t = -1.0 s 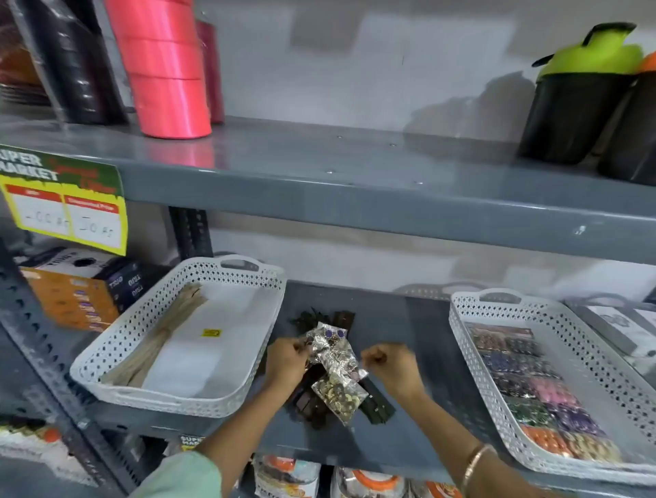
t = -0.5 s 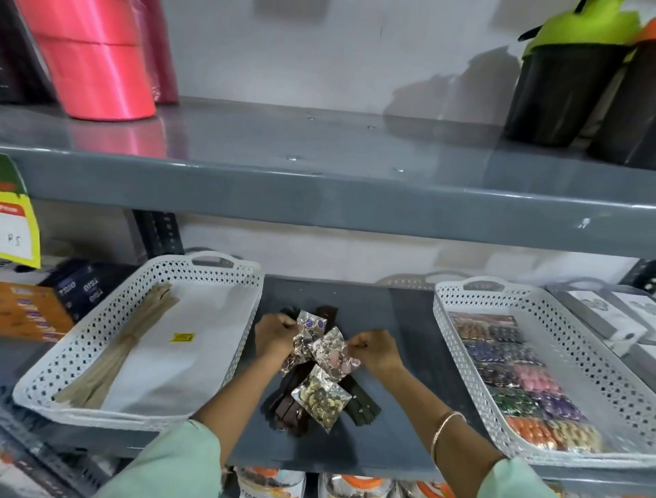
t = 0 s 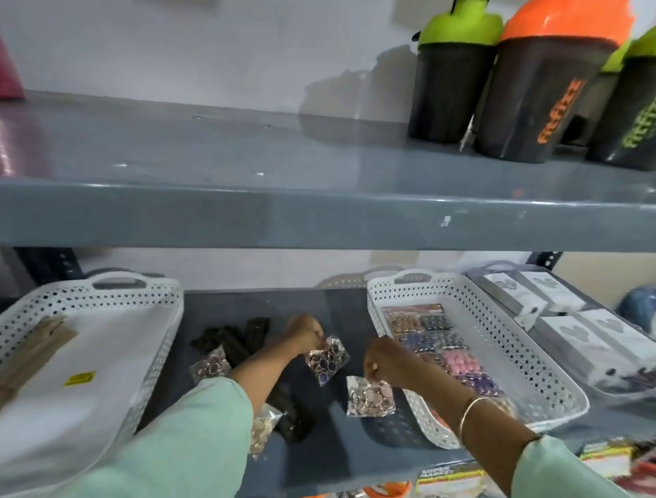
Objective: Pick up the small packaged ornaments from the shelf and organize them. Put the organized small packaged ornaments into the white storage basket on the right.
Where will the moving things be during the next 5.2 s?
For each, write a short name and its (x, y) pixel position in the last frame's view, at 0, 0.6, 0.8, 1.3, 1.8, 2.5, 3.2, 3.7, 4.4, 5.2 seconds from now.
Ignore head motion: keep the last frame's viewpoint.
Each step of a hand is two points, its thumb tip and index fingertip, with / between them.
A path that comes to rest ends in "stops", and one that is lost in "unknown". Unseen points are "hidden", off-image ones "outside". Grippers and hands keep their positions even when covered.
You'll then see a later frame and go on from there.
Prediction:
blue stone ornament packet: (327, 359) (329, 373) stops
gold ornament packet: (262, 427) (262, 427) (262, 427) (249, 422) (368, 397) (379, 408) stops
dark red ornament packet: (210, 367) (210, 367) (209, 380) (211, 380) (286, 339) (338, 360) (336, 361) (336, 361) (336, 361) (342, 361)
brown zipper strip bundle: (254, 335) (254, 335) (254, 335) (254, 335) (254, 335) (254, 335) (237, 398) (193, 403) (190, 387) (190, 387)
black-green zipper strip bundle: (279, 398) (279, 398) (279, 398) (279, 398) (279, 398) (279, 398) (239, 389) (235, 364) (218, 399) (225, 368)
left hand: (327, 345)/(318, 341) (272, 325)/(272, 328) (203, 335)/(211, 338) (202, 363)/(203, 363) (273, 337)/(266, 329) (311, 336)/(305, 357) (238, 391)/(230, 385) (179, 390)/(179, 386) (231, 360)/(228, 363) (309, 357)/(312, 361)
right hand: (373, 373)/(369, 376) (317, 372)/(312, 364) (262, 402)/(268, 384) (260, 413)/(263, 408) (373, 378)/(366, 376) (364, 365)/(355, 358) (246, 382)/(253, 379) (230, 350)/(237, 344) (335, 342)/(322, 352) (344, 352)/(347, 344)

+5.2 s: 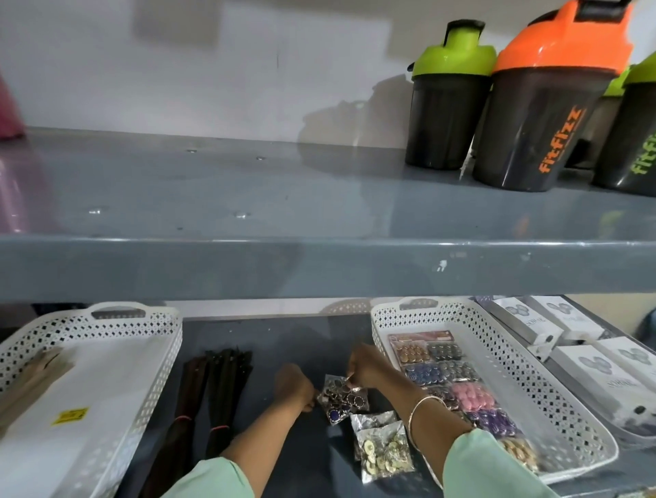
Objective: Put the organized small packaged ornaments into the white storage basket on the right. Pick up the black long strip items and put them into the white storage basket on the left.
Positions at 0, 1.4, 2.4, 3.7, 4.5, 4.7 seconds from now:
blue stone ornament packet: (335, 410) (438, 392) stops
pale pink ornament packet: (372, 420) hidden hidden (422, 364) (414, 364) (414, 364)
gold ornament packet: (383, 451) (383, 451) (382, 453) (460, 364) (449, 364) (449, 364)
dark red ornament packet: (345, 395) (485, 390) (477, 391) stops
brown zipper strip bundle: (182, 421) (182, 421) (182, 421) (182, 421) (166, 489) (169, 464)
black-green zipper strip bundle: (222, 411) (222, 411) (222, 411) (222, 411) (222, 411) (224, 431)
left hand: (311, 391)/(314, 396) (403, 348)/(403, 345) (342, 403)/(347, 406) (397, 338)/(400, 338) (179, 401)/(186, 396) (181, 409)/(189, 395)
right hand: (347, 385)/(351, 377) (489, 373)/(479, 367) (387, 430)/(376, 416) (459, 347)/(452, 341) (241, 409)/(249, 416) (214, 427)/(230, 423)

